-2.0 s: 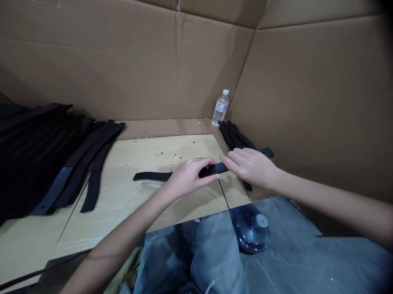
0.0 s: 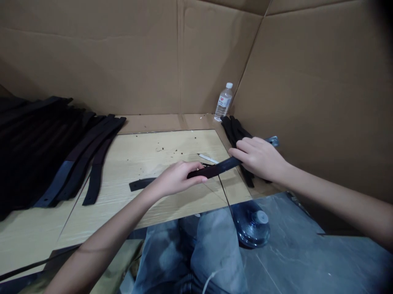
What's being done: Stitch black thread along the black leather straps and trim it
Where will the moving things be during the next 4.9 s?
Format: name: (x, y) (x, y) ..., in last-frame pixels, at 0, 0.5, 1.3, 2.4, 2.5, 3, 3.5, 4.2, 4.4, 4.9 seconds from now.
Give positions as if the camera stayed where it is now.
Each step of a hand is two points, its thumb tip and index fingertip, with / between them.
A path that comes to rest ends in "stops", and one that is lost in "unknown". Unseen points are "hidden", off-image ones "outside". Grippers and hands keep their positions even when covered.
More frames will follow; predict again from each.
long black thread: (227, 201) (225, 199) (229, 201) (233, 198) (235, 198) (237, 200) (238, 200) (241, 201) stops
left hand: (207, 179)/(204, 173) (199, 173)/(195, 167) (195, 170)/(198, 166) (210, 172)/(207, 164) (210, 173)/(207, 164) (209, 173)/(209, 167) (212, 172)/(208, 166) (207, 165)/(211, 163) (212, 169)/(212, 159) (211, 170)/(209, 167)
right hand: (240, 153)/(237, 155) (232, 170)/(230, 169) (237, 173)/(236, 173) (236, 169)/(234, 166) (237, 171)/(237, 166) (238, 177)/(238, 172) (236, 176)/(235, 172) (241, 183)/(241, 177) (244, 184)/(250, 184) (247, 177)/(244, 181)

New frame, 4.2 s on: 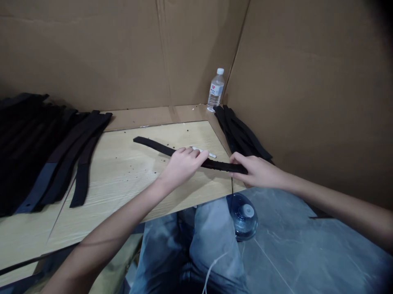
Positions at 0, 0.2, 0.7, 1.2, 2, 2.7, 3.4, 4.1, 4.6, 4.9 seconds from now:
black curved leather strap: (196, 161) (196, 159) (194, 160) (200, 162) (203, 169) (203, 169) (205, 171) (214, 175) (228, 177) (224, 172)
long black thread: (233, 193) (233, 192) (234, 190) (236, 193) (232, 194) (231, 195) (229, 197) (231, 199) (231, 212) (257, 208)
left hand: (197, 158)/(201, 156) (203, 162)/(203, 152) (202, 162)/(200, 160) (212, 171)/(214, 158) (228, 178)/(223, 167) (224, 178)/(227, 167) (216, 178)/(213, 168) (222, 182)/(224, 170) (239, 186)/(242, 172) (236, 181)/(239, 168)
right hand: (233, 174)/(233, 168) (236, 175)/(243, 175) (239, 168)/(236, 172) (240, 174)/(240, 168) (241, 179)/(240, 171) (246, 181)/(245, 174) (246, 180)/(244, 172) (247, 213)/(242, 205) (231, 231)/(227, 239) (274, 229)/(268, 238)

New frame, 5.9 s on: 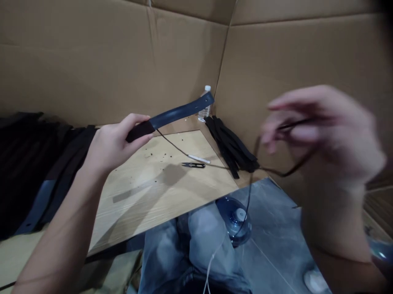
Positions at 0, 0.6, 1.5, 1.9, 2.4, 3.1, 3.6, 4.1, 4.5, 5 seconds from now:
black curved leather strap: (138, 131) (131, 150) (127, 143) (118, 146) (117, 134) (133, 148) (129, 152) (119, 145) (118, 146) (111, 148)
long black thread: (236, 169) (183, 180) (183, 184) (172, 194) (162, 194) (156, 187) (158, 188) (151, 188) stops
left hand: (150, 136)/(146, 120) (141, 154)/(144, 142) (156, 149)/(156, 144) (147, 150)/(146, 156) (144, 152)/(148, 155) (149, 158)/(155, 158) (143, 154)/(138, 168) (124, 150)/(122, 163) (127, 150)/(131, 158) (124, 151)/(120, 165)
right hand: (294, 136)/(273, 108) (151, 147)/(148, 132) (150, 140)/(153, 141) (149, 145)/(148, 137) (149, 142)/(151, 141) (154, 151)/(151, 150) (151, 160)/(143, 155) (151, 158)/(154, 161) (153, 160)/(156, 161) (149, 163)/(152, 162)

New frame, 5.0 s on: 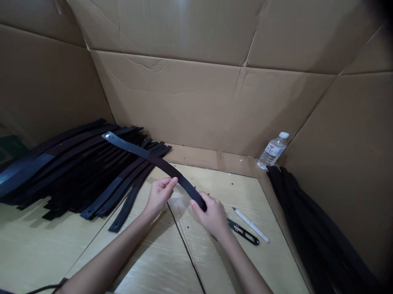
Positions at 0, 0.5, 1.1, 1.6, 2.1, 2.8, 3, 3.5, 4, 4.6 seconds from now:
black curved leather strap: (169, 170) (174, 173) (176, 175) (172, 173) (171, 168) (160, 177) (159, 177) (153, 180) (170, 170) (173, 169)
long black thread: (184, 243) (185, 246) (185, 246) (186, 247) (187, 247) (186, 250) (187, 249) (187, 250) (188, 250) (190, 253)
left hand: (178, 179)/(168, 191) (179, 177)/(181, 188) (179, 183)/(181, 188) (177, 177)/(179, 189) (176, 182)/(166, 192) (178, 178)/(169, 188) (176, 177)/(168, 188) (178, 180)/(168, 189) (176, 178)/(166, 189) (180, 181)/(170, 192)
right hand: (193, 202)/(195, 199) (198, 200)/(196, 199) (200, 200)/(197, 196) (199, 196)/(201, 191) (201, 195)/(202, 192) (192, 205)/(193, 199) (192, 205)/(193, 199) (189, 208)/(191, 201) (199, 198)/(201, 192) (200, 195)/(204, 190)

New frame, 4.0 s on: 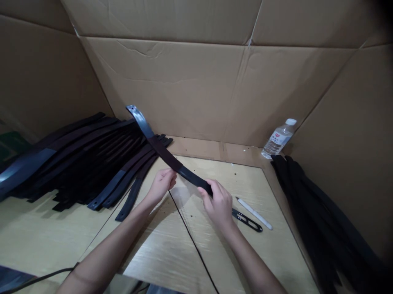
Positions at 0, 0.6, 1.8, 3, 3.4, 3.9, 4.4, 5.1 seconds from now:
black curved leather strap: (171, 161) (174, 160) (169, 162) (165, 166) (165, 165) (168, 159) (167, 159) (171, 166)
long black thread: (192, 238) (193, 240) (194, 244) (199, 244) (200, 245) (199, 246) (195, 244) (198, 247)
left hand: (178, 169)/(168, 181) (181, 172)/(172, 183) (184, 173)/(175, 184) (183, 177)/(168, 187) (181, 173)/(168, 186) (180, 169)/(178, 188) (189, 178)/(176, 186) (188, 174)/(176, 187)
right hand: (201, 188)/(203, 182) (203, 185)/(206, 181) (203, 190)/(205, 192) (204, 191)/(200, 189) (203, 190)/(200, 188) (202, 187)/(199, 185) (203, 185)/(202, 183) (200, 190)/(205, 192)

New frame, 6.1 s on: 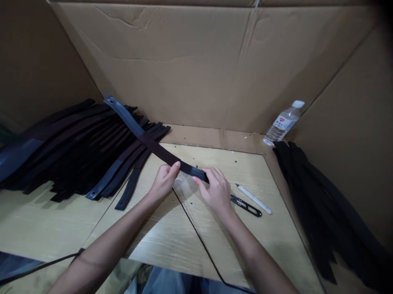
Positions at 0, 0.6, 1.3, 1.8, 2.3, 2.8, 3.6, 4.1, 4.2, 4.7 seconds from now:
black curved leather strap: (163, 154) (173, 151) (164, 157) (167, 151) (170, 149) (175, 145) (162, 152) (163, 145) stops
long black thread: (199, 235) (198, 235) (198, 238) (198, 236) (197, 233) (199, 237) (194, 242) (190, 231) (190, 228) (184, 216)
left hand: (180, 162)/(172, 178) (178, 158)/(175, 175) (186, 162)/(180, 181) (179, 158)/(176, 179) (181, 159)/(174, 178) (183, 161)/(176, 178) (177, 159)/(173, 175) (169, 155)/(170, 171) (169, 154)/(169, 170) (173, 156)/(170, 171)
right hand: (195, 178)/(200, 173) (200, 175)/(205, 172) (205, 179)/(204, 175) (196, 181)/(202, 184) (196, 180)/(200, 184) (198, 176)/(202, 186) (190, 182)/(198, 191) (183, 179)/(189, 186) (183, 178)/(190, 183) (190, 177)/(193, 179)

